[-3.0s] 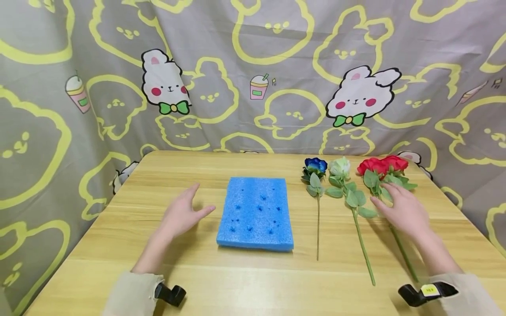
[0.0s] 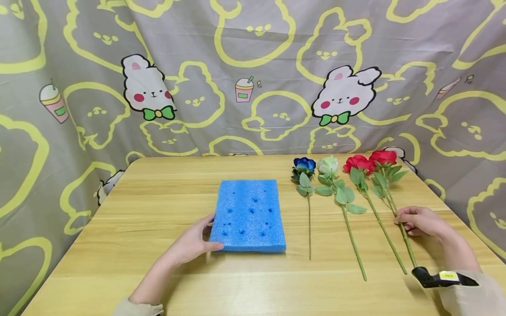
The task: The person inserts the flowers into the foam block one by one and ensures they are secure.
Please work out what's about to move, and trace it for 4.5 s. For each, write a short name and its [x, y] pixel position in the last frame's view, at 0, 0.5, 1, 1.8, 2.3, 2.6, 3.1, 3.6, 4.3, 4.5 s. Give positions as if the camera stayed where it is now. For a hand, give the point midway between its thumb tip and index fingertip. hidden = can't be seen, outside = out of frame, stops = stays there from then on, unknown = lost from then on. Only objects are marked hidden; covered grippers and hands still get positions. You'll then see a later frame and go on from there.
large red rose: [387, 186] [401, 182] [401, 162] [381, 149] [375, 143] [359, 134] [321, 122] [299, 118] [267, 115] [262, 117]
right hand: [398, 220] [408, 213] [398, 205] [361, 201] [350, 193] [339, 189] [309, 180] [288, 171] [261, 167] [255, 165]

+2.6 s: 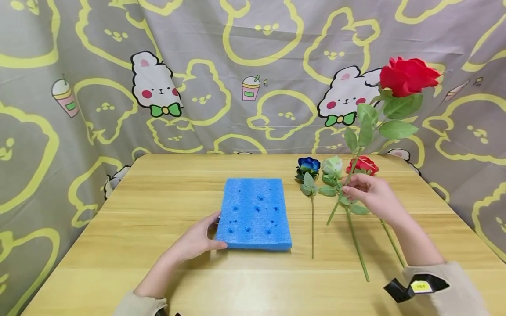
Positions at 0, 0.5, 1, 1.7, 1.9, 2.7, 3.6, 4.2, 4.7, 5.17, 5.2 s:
large red rose: [365, 134] [327, 122] [306, 117] [274, 114] [269, 115] [257, 116] [244, 125] [239, 133] stops
right hand: [344, 189] [314, 179] [293, 170] [266, 165] [261, 163] [246, 162] [240, 169] [238, 175] stops

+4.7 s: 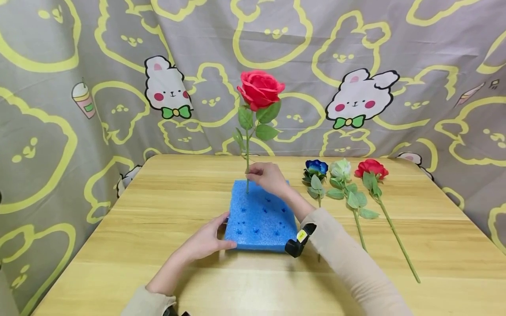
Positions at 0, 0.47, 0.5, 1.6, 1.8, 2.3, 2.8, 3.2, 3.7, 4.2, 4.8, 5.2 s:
right hand: [246, 176] [248, 175] [249, 175] [309, 178] [328, 180] [369, 188] [393, 202] [397, 215] [397, 221] [391, 225] [392, 230] [389, 231]

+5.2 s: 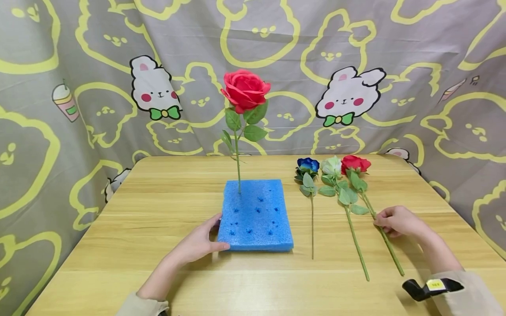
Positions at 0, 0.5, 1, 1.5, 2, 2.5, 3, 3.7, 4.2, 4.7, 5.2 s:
smaller red rose: [364, 195] [364, 190] [367, 178] [369, 162] [359, 148] [343, 130] [323, 123] [299, 122] [291, 125] [283, 128] [281, 132]
right hand: [379, 225] [377, 222] [374, 210] [369, 200] [354, 184] [335, 169] [313, 160] [291, 155] [282, 156] [277, 158] [276, 163]

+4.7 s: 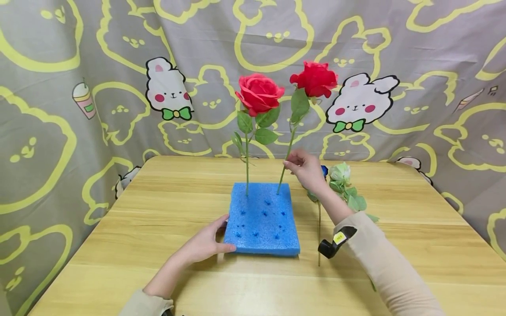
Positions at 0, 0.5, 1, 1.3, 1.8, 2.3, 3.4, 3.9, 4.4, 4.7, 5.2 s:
smaller red rose: [293, 133] [291, 137] [288, 141] [285, 142] stops
right hand: [286, 162] [285, 167] [282, 171] [280, 174] [281, 175] [281, 176] [318, 179] [346, 182] [365, 197] [365, 210] [364, 222]

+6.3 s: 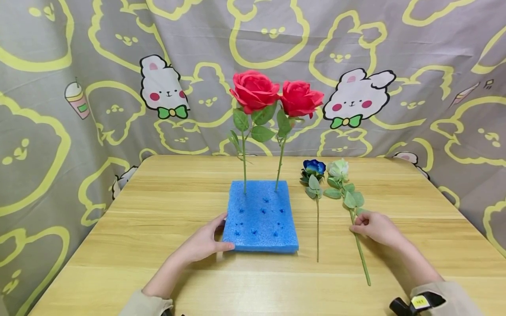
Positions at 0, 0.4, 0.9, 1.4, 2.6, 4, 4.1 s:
pale green rose: [350, 205] [349, 205] [350, 204] [350, 204] [358, 198] [369, 167] [369, 166]
right hand: [355, 230] [358, 229] [359, 228] [361, 231] [366, 223] [365, 202] [364, 202]

